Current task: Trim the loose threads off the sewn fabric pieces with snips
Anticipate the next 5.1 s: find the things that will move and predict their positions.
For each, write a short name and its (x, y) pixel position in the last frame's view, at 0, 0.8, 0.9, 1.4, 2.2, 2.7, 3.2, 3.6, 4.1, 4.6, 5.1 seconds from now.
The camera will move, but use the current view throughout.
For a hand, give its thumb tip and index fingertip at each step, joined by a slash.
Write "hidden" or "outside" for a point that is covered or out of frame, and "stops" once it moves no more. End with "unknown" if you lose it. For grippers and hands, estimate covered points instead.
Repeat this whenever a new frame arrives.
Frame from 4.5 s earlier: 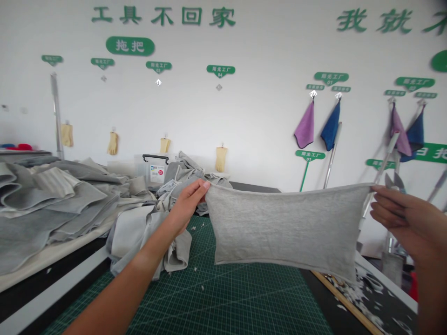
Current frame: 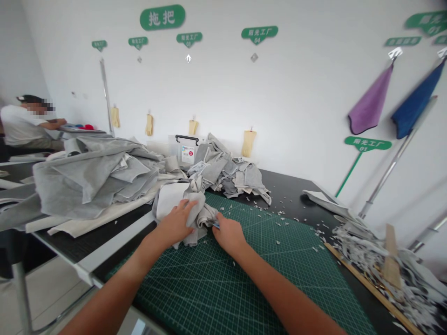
blue-handled thread snips: (216, 224) (286, 254) (283, 258) (294, 252) (285, 259) (283, 258) (280, 262) (280, 265) (286, 244) (285, 257) (285, 262)
off-white fabric piece: (207, 217) (266, 240) (263, 244) (270, 251) (274, 271) (270, 269) (268, 267) stops
left hand: (191, 229)/(197, 201) (239, 240)/(248, 219) (252, 256)/(262, 230) (250, 236)/(256, 231) (267, 240)/(271, 244) (251, 229)/(258, 230) (245, 227)/(256, 227) (243, 226)/(254, 224) (238, 232)/(246, 231) (239, 230)/(248, 230) (241, 228)/(250, 226)
right hand: (217, 226)/(219, 221) (279, 252)/(281, 257) (276, 254)/(278, 259) (286, 245)/(283, 247) (275, 252)/(274, 253) (271, 254)/(274, 258) (274, 259)/(273, 260) (273, 264)/(269, 264) (282, 245)/(280, 255) (275, 255)/(276, 261) (277, 263)/(275, 264)

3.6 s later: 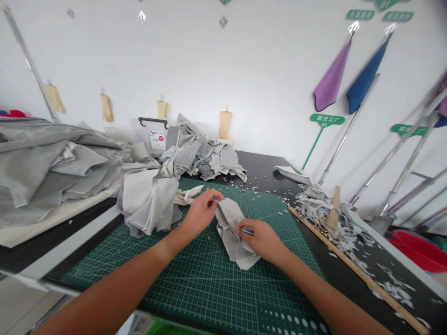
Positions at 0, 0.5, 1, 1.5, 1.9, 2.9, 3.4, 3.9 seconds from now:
blue-handled thread snips: (247, 231) (252, 213) (251, 224) (252, 228) (259, 214) (327, 165) (368, 171) hidden
off-white fabric piece: (235, 234) (237, 233) (235, 234) (235, 234) (237, 232) (263, 193) (231, 210) (281, 251)
left hand: (213, 204)/(223, 200) (211, 210)/(219, 207) (211, 208)/(221, 207) (213, 205)/(221, 203) (213, 208)/(221, 205) (222, 173)/(228, 180) unknown
right hand: (241, 231)/(239, 232) (249, 214)/(248, 223) (242, 224)/(245, 228) (244, 230)/(243, 231) (256, 215)/(253, 215) (312, 162)/(311, 161) (354, 165)/(359, 154) unknown

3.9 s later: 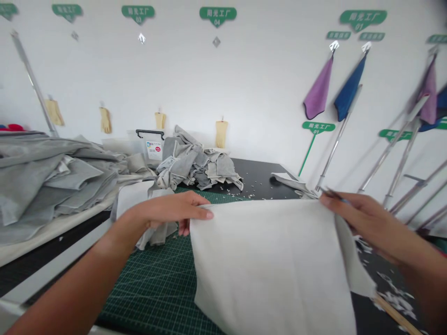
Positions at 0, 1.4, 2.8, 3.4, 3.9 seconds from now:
blue-handled thread snips: hidden (287, 216) (228, 213) (225, 216) (222, 213)
off-white fabric piece: (272, 262) (246, 260) (244, 271) (242, 271) (242, 266)
left hand: (213, 220)/(209, 226) (202, 209)/(202, 215) (213, 213)/(213, 216) (213, 210)/(215, 216) (214, 211)/(217, 215)

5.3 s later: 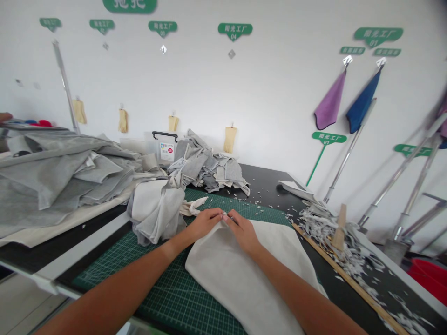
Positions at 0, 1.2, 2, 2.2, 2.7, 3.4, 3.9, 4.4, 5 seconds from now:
blue-handled thread snips: (230, 218) (235, 213) (282, 225) (293, 228) (293, 228) (288, 223) (276, 230) (273, 230) (272, 230)
off-white fabric piece: (248, 271) (248, 273) (257, 272) (258, 271) (255, 268) (253, 267) (253, 274) (253, 287) (247, 285)
left hand: (224, 215)/(222, 222) (218, 211)/(218, 217) (212, 221)/(215, 217) (221, 226)/(218, 226) (203, 225)/(207, 224) (228, 219)/(230, 219) (261, 229)/(261, 230) stops
right hand: (227, 216)/(229, 224) (234, 209)/(233, 219) unknown

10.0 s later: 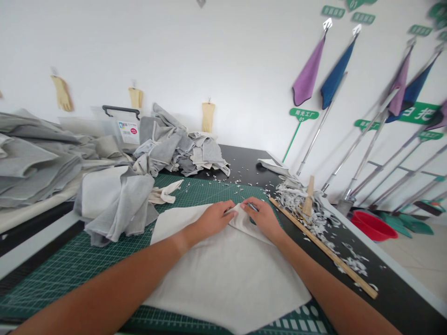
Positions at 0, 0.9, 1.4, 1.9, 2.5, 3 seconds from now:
blue-handled thread snips: (251, 207) (293, 183) (329, 168) (361, 144) outside hidden
off-white fabric piece: (228, 266) (238, 247) (252, 222) (246, 185) (244, 138) (239, 142)
left hand: (237, 213)/(234, 215) (211, 204)/(212, 205) (187, 193)/(183, 198) (162, 139)/(156, 156) outside/(75, 11) outside/(71, 7)
right hand: (244, 205)/(243, 207) (282, 180)/(280, 183) (313, 166)/(313, 166) (336, 144)/(338, 145) (389, 86)/(399, 91) unknown

